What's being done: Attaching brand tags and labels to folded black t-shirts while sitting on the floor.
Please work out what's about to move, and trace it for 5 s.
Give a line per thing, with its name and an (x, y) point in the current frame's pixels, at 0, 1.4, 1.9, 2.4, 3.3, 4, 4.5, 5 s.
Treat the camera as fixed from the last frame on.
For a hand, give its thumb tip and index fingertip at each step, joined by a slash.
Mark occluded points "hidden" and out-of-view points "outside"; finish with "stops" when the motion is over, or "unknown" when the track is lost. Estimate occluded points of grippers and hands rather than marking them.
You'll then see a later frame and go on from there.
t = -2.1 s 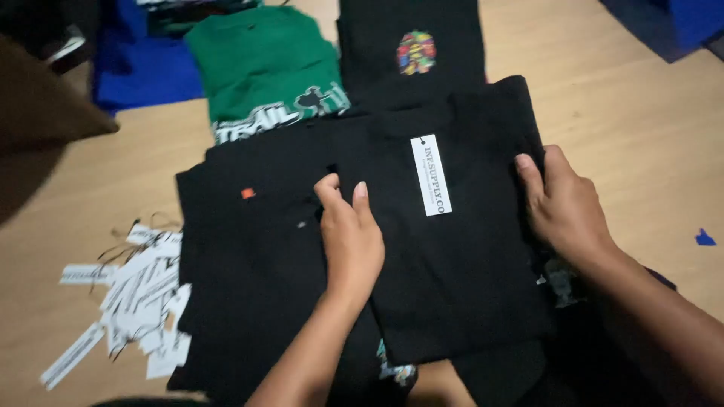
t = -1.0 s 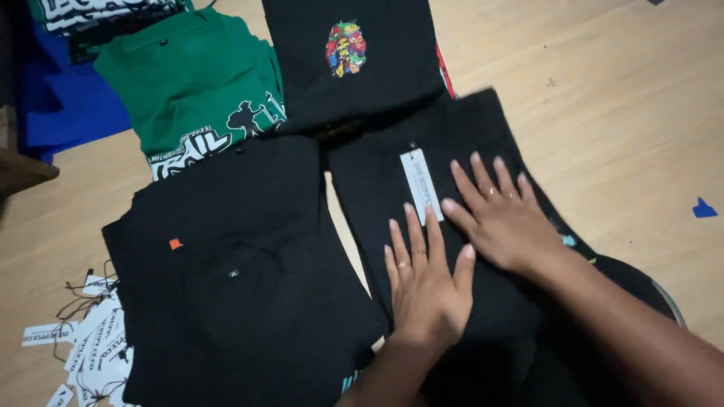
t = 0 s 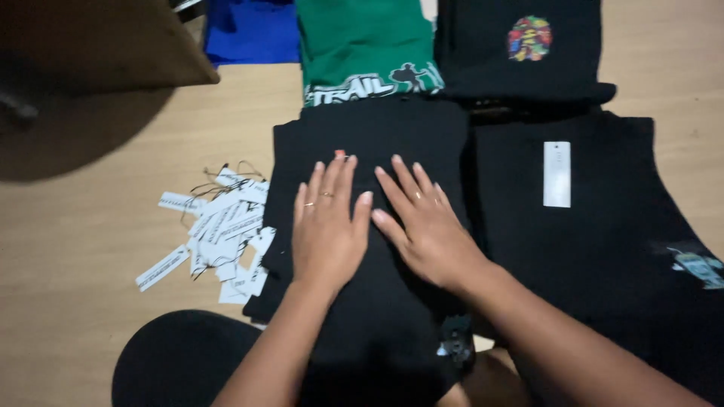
white brand hang tag with string: hidden hidden (249, 260) (234, 267) (365, 247) (336, 296) (334, 263) (344, 284)
left hand: (367, 199)/(352, 160) (250, 225)/(247, 231) (227, 222)/(224, 226) (214, 201)/(233, 198) (385, 228)/(385, 238) (353, 224)/(368, 229) (406, 200)/(404, 177) (389, 203)/(385, 200)
right hand: (377, 217)/(377, 175) (360, 266)/(359, 215) (361, 268)/(361, 216) (361, 267)/(361, 216) (383, 208)/(377, 197) (412, 197)/(412, 188) (410, 196)/(411, 186) (413, 190)/(411, 187)

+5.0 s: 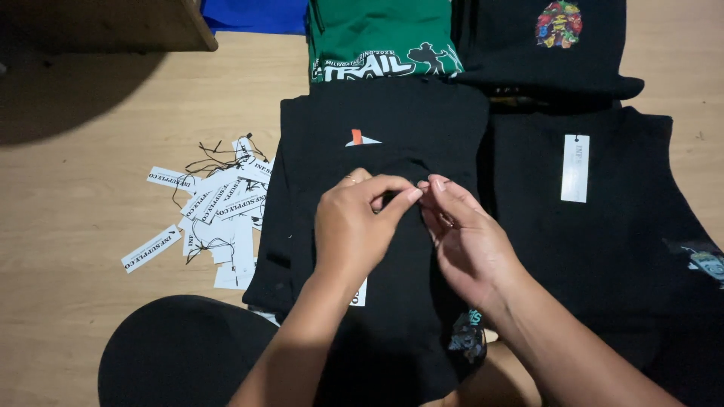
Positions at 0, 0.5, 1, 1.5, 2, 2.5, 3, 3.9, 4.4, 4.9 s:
left hand: (412, 194)/(408, 190) (391, 199)/(388, 198) (407, 199)/(408, 186) (385, 179)/(385, 178) (382, 176)/(382, 177) (403, 173)/(399, 172) (397, 175)/(399, 173) (396, 180)/(396, 180) (397, 181)/(400, 182) (397, 183)/(402, 181)
right hand: (437, 181)/(432, 176) (408, 183)/(407, 179) (408, 188)/(397, 186) (406, 191)/(407, 171) (403, 190)/(407, 168) (419, 180)/(415, 178) (413, 186)/(415, 181) stops

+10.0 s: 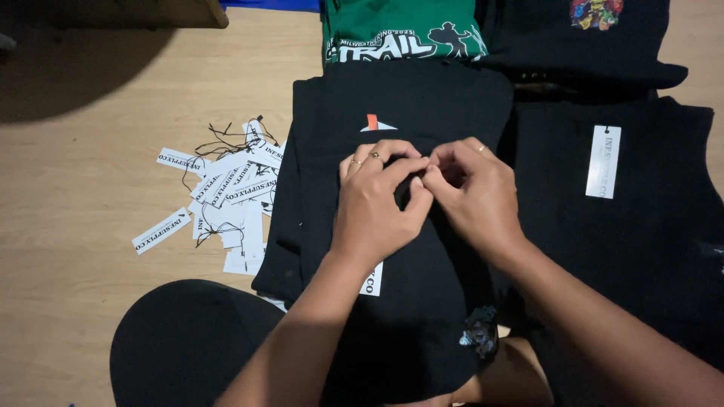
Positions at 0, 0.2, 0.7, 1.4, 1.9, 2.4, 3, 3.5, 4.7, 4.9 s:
white brand hang tag with string: (373, 265) (373, 264) (375, 263) (376, 260) (375, 254) (437, 215) (430, 218) (427, 218) (423, 213) (422, 214)
left hand: (420, 179)/(428, 165) (411, 177)/(424, 162) (420, 170)/(423, 166) (421, 170)/(423, 173) (419, 169)/(424, 173) (421, 179)/(424, 161) (415, 193)/(411, 176) (428, 215)/(440, 199) (445, 225)/(445, 219) (447, 226)/(446, 224)
right hand: (431, 170)/(433, 169) (431, 171)/(433, 168) (437, 170)/(441, 173) (450, 165)/(445, 171) (515, 147)/(512, 151) (462, 189)/(458, 178) (452, 200)/(446, 191) (465, 188)/(464, 183) (447, 251)/(451, 239) (442, 242)/(453, 242)

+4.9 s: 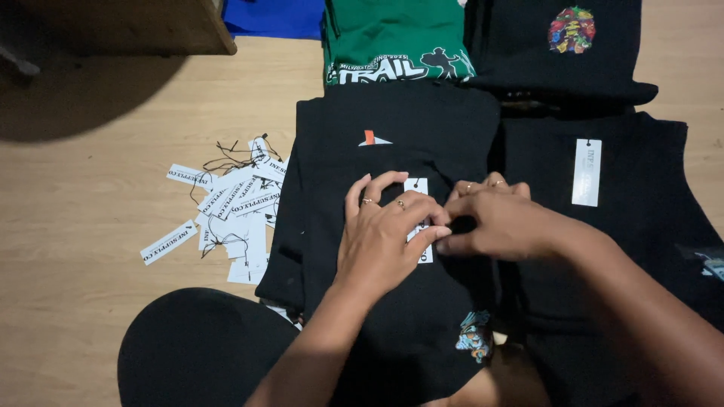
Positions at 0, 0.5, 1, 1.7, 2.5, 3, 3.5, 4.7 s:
white brand hang tag with string: (419, 220) (419, 220) (419, 220) (420, 219) (419, 219) (421, 217) (423, 217) (432, 195)
left hand: (441, 231)/(440, 229) (441, 230)/(438, 226) (441, 229)/(439, 228) (441, 227)/(440, 226) (444, 229)/(439, 224) (442, 223)/(436, 198) (431, 206)/(433, 185) (411, 203)/(428, 181)
right hand: (438, 247)/(449, 247) (444, 211)/(437, 190) (454, 245)/(450, 233) (459, 224)/(446, 225) (433, 253)/(449, 250) (441, 235)/(449, 248) (434, 227)/(438, 246) (439, 229)/(430, 182)

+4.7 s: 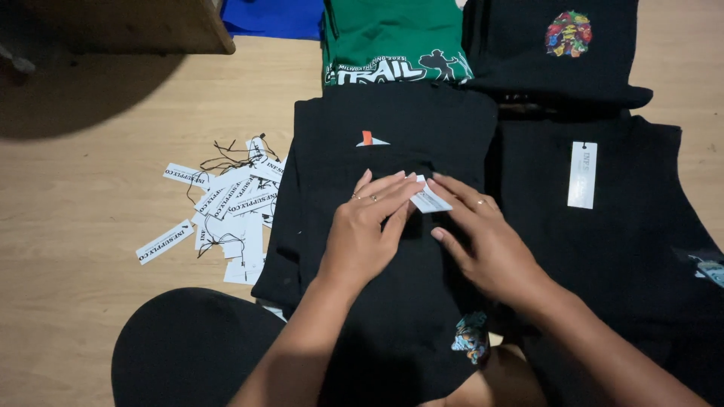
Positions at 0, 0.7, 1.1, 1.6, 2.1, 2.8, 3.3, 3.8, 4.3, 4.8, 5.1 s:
folded black t-shirt with small cartoon print: (395, 267) (395, 267) (395, 267) (395, 267) (395, 267) (395, 267) (398, 273) (393, 248) stops
white brand hang tag with string: (428, 197) (425, 217) (424, 220) (429, 220) (424, 224) (424, 224) (424, 224) (409, 197) (405, 198) (399, 190) (398, 185)
left hand: (407, 205)/(424, 183) (411, 221)/(428, 193) (422, 219)/(427, 194) (425, 219)/(430, 192) (422, 220)/(421, 170) (369, 221)/(348, 186) (335, 225)/(306, 203) (304, 181)/(290, 179) (408, 234)/(392, 181) (397, 225)/(399, 191) (393, 219)/(398, 188)
right hand: (435, 230)/(426, 184) (442, 251)/(424, 236) (421, 238)/(426, 230) (430, 240)/(428, 226) (465, 191)/(471, 163) (471, 231)/(485, 204) (491, 229)/(486, 232) (489, 198)/(494, 194) (424, 219)/(419, 179) (421, 226)/(414, 186) (423, 233)/(402, 193)

